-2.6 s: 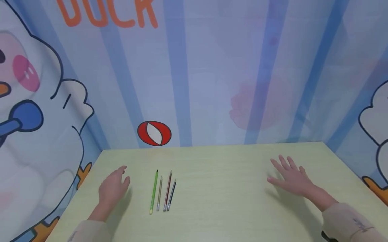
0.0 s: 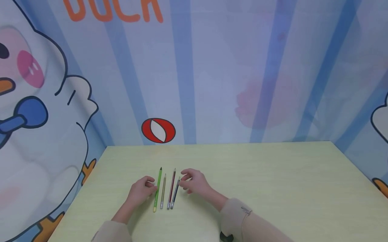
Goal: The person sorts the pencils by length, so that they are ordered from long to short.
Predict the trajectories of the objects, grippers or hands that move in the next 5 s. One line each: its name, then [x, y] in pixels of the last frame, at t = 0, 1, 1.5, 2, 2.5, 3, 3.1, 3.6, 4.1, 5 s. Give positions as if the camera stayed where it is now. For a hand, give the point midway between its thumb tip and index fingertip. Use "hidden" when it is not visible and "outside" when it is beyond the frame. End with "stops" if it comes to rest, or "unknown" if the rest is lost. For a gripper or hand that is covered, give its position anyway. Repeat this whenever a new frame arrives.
right hand: [181, 173] [172, 176] [171, 178] [170, 180] stops

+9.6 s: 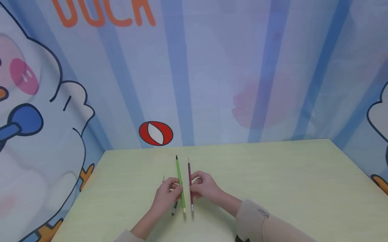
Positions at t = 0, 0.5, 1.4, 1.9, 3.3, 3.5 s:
green pencil: [181, 184] [197, 194] [213, 189] [219, 179] [223, 182] [223, 182]
dark red striped pencil: [190, 185] [204, 194] [229, 202] [245, 204] [250, 199] [249, 194]
left hand: [182, 179] [198, 187] [213, 184] [218, 174] [221, 178] [221, 178]
right hand: [190, 179] [202, 187] [225, 195] [239, 196] [244, 190] [243, 186]

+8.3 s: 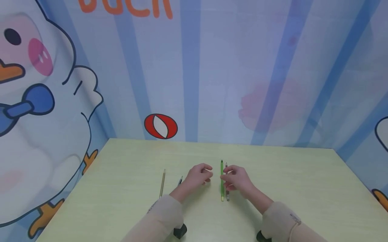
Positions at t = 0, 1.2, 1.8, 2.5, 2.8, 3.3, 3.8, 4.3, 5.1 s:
dark blue pencil: [180, 182] [180, 182] [173, 191] [173, 191] [173, 191] [176, 190] stops
left hand: [210, 167] [165, 170] [166, 176] stops
right hand: [219, 170] [183, 176] [177, 178] stops

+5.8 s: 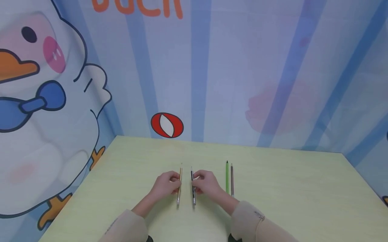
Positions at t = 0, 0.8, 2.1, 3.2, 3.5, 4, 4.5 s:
gold pencil: [180, 184] [201, 191] [228, 193] [242, 183] [243, 184] [244, 187] [245, 187]
dark blue pencil: [193, 186] [207, 192] [239, 203] [254, 200] [255, 200] stops
left hand: [181, 176] [201, 183] [226, 184] [239, 175] [239, 177] [241, 180] [243, 180]
right hand: [191, 175] [205, 182] [233, 190] [248, 188] [249, 187] stops

